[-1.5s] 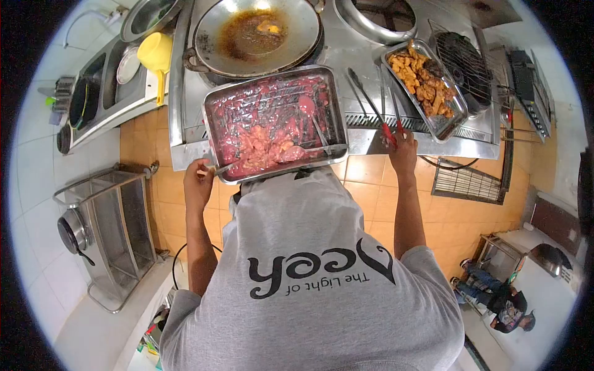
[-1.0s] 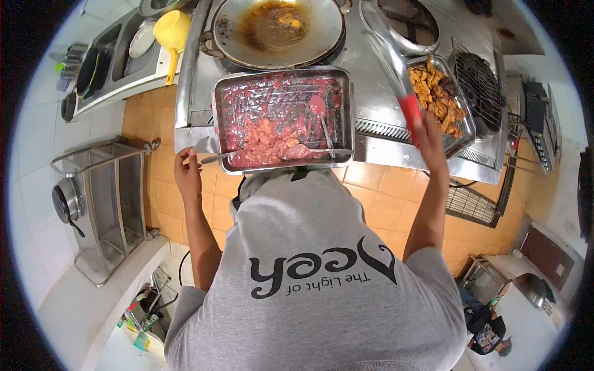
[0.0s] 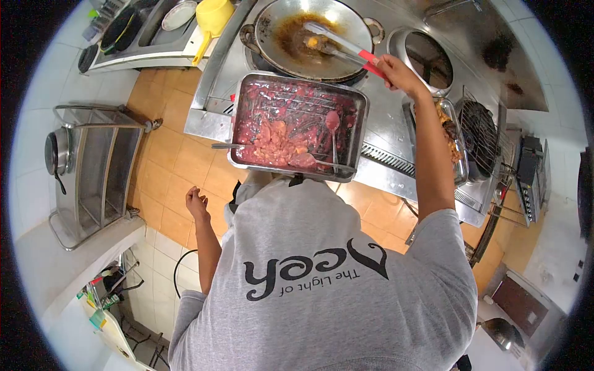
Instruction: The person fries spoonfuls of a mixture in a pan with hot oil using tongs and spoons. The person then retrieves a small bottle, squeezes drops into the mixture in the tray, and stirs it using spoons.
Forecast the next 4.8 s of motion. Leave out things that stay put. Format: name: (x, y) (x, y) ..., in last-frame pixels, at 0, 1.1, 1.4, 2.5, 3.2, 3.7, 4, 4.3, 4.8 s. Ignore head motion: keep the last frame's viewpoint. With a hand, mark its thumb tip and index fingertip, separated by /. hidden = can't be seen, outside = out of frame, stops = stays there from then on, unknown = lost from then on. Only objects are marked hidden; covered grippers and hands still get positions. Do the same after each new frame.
metal tongs with red handles: (351, 52) (362, 35) (350, 36) (357, 33) (367, 69) (342, 70) (322, 69) (306, 79) (308, 80)
small fried fritter: (313, 42) (313, 42) (312, 28) (323, 24) (323, 55) (300, 49) (281, 48) (265, 53) (284, 61)
left hand: (195, 188)/(195, 188) (193, 190)/(193, 190) (193, 188)/(194, 186) (206, 205)/(206, 204) (210, 194)/(211, 194) (197, 185)/(198, 185) (188, 177)/(190, 177) (186, 170)/(188, 169) (206, 172)/(207, 171)
right hand: (373, 61)/(376, 69) (382, 42)/(380, 51) (364, 42)/(366, 51) (387, 46)/(381, 28) (396, 83)/(394, 68) (368, 91)/(370, 76) (348, 93)/(353, 78) (326, 105)/(332, 91) (327, 108)/(330, 98)

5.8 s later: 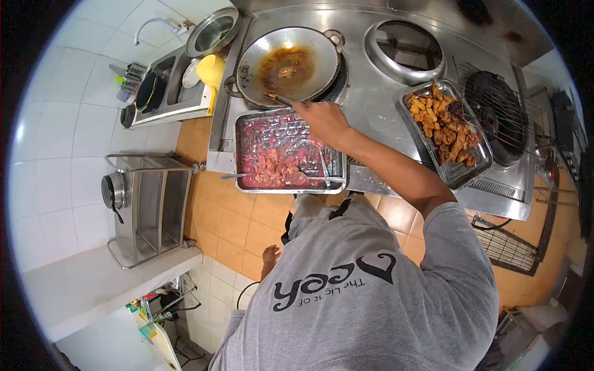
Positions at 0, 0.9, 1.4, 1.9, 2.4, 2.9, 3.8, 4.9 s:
metal tongs with red handles: (288, 102) (288, 100) (288, 99) (287, 102) (294, 100) (444, 141) (292, 84) (274, 107)
small fried fritter: (287, 71) (287, 71) (287, 71) (287, 71) (287, 71) (287, 71) (287, 71) (265, 92)
left hand: (273, 244)/(275, 242) (269, 233)/(270, 233) (266, 234)/(267, 233) (267, 236)/(268, 235) (267, 237)/(268, 236) (270, 228)/(272, 228) (270, 250)/(272, 249) (242, 236)/(246, 233)
right hand: (310, 118)/(304, 109) (308, 118)/(302, 109) (309, 114)/(303, 106) (312, 118)/(303, 109) (318, 118)/(309, 107) (449, 161)/(455, 150) (307, 98)/(312, 86) (294, 127)/(295, 119)

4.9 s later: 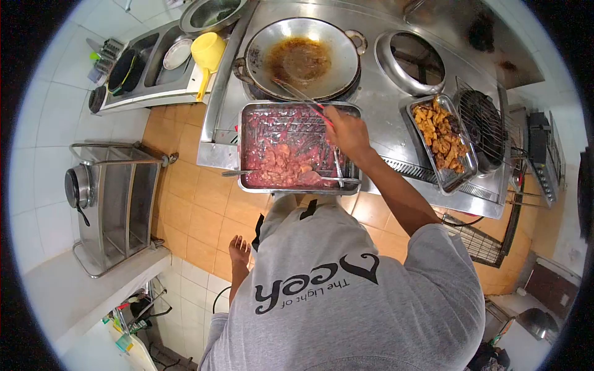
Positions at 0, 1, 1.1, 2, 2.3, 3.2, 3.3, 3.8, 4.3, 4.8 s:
metal tongs with red handles: (306, 100) (310, 94) (305, 97) (306, 94) (304, 90) (291, 102) (299, 100) (306, 101) (312, 101) (316, 99)
left hand: (233, 238)/(235, 235) (237, 232)/(239, 228) (239, 229)/(243, 226) (233, 222)/(236, 217) (232, 219)/(233, 213) (236, 212)/(239, 206) (238, 212)/(241, 208) (241, 221)/(242, 215) (240, 221)/(241, 215) (243, 226)/(244, 220)
right hand: (326, 125)/(330, 117) (334, 115)/(329, 105) (333, 116)/(331, 108) (329, 110)/(336, 98) (329, 108)/(336, 99) (320, 121)/(316, 108) (325, 119)/(322, 107) (334, 128)/(325, 113) (336, 127)/(330, 117) (335, 121)/(331, 112)

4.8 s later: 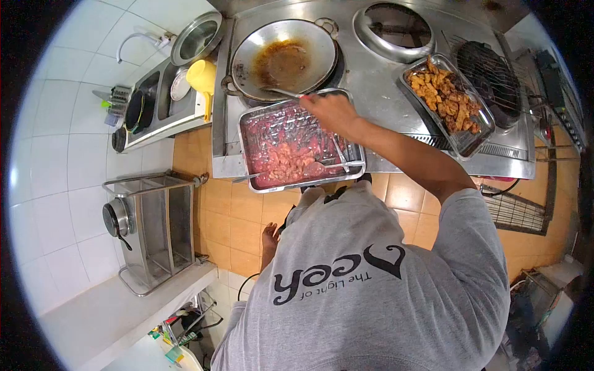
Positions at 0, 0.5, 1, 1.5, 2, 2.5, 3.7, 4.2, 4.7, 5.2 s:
metal tongs with red handles: (290, 94) (424, 113) (372, 80) (316, 80) (304, 93) (236, 79) (449, 125) stops
metal spoon: (250, 176) (250, 176) (250, 176) (250, 176) (250, 176) (250, 176) (250, 176) (250, 176) (250, 174) (253, 163)
metal spoon: (335, 165) (335, 165) (335, 165) (335, 165) (335, 165) (335, 165) (335, 165) (335, 165) (332, 168) (320, 171)
left hand: (271, 228)/(272, 222) (275, 215)/(278, 213) (278, 217)/(281, 217) (272, 239)/(273, 234) (264, 225)/(264, 221) (261, 238)/(262, 233) (270, 211)/(274, 210) (258, 211)/(262, 209) (234, 174)/(237, 174) (237, 160)/(240, 158)
right hand: (315, 108)/(308, 101) (427, 129)/(428, 112) (392, 109)/(396, 88) (336, 97)/(333, 80) (328, 106)/(322, 89) (251, 85)/(247, 69) (456, 157)/(466, 148) (452, 149)/(465, 138) (353, 168)/(358, 159) (334, 177)/(336, 172)

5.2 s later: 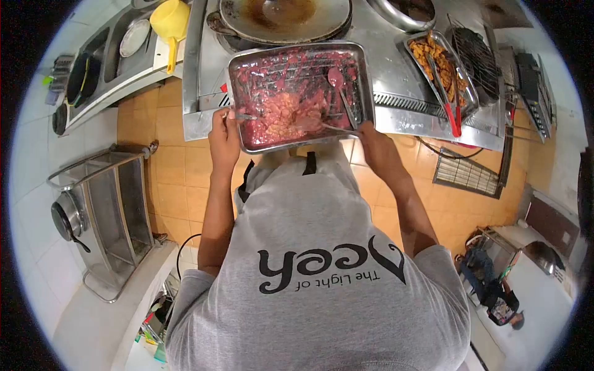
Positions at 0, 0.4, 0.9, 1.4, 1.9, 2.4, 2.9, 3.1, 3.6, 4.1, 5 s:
metal spoon: (247, 117) (232, 110) (220, 103) (237, 114) (230, 109) (237, 115) (225, 111) (220, 102) (262, 95) (255, 93) (281, 102)
metal spoon: (332, 128) (319, 135) (288, 107) (335, 95) (341, 119) (323, 134) (336, 126) (336, 127) (331, 125) (339, 122) (329, 95)
left hand: (231, 114)/(232, 112) (214, 107)/(214, 104) (195, 103)/(194, 98) (217, 107)/(218, 108) (210, 104)/(211, 101) (218, 107)/(220, 107) (199, 105)/(201, 105) (191, 100)/(192, 98) (235, 87)/(238, 86) (225, 85)/(230, 87) (271, 127)/(264, 128)
right hand: (361, 135)/(362, 130) (338, 124)/(338, 116) (310, 110)/(312, 102) (361, 100)/(362, 95) (367, 122)/(369, 119) (341, 127)/(344, 128) (356, 120)/(358, 128) (358, 124)/(359, 132) (355, 121)/(355, 130) (363, 119)/(365, 128) (358, 94)/(357, 103)

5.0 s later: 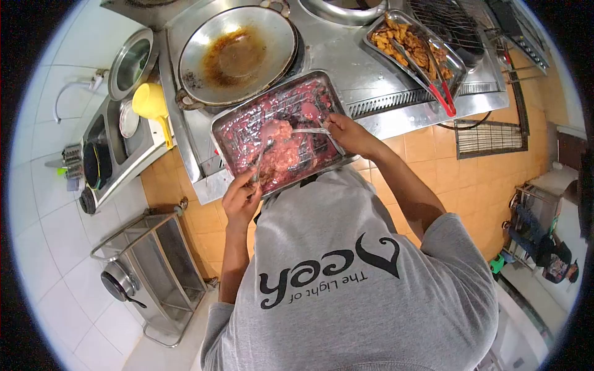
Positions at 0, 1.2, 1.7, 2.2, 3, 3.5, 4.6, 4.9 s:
metal spoon: (261, 156) (242, 164) (227, 167) (241, 170) (238, 164) (241, 168) stops
metal spoon: (304, 131) (284, 127) (280, 90) (246, 40) (241, 44) (240, 45) (250, 42) (248, 42)
spoonful of pink mixture: (277, 131) (257, 128) (253, 90) (233, 45) (228, 52) (229, 54) (234, 54) (234, 57)
left hand: (257, 184)/(251, 188) (247, 191)/(241, 205) (236, 190)/(233, 201) (248, 193)/(243, 204) (245, 188)/(242, 198) (248, 192)/(246, 201) stops
right hand: (324, 124)/(328, 132) (306, 119)/(310, 124) (306, 84)/(308, 93) (267, 36)/(266, 32) (264, 38)/(260, 35) (260, 40)/(257, 36) (265, 30)/(269, 29) (261, 31)/(267, 32)

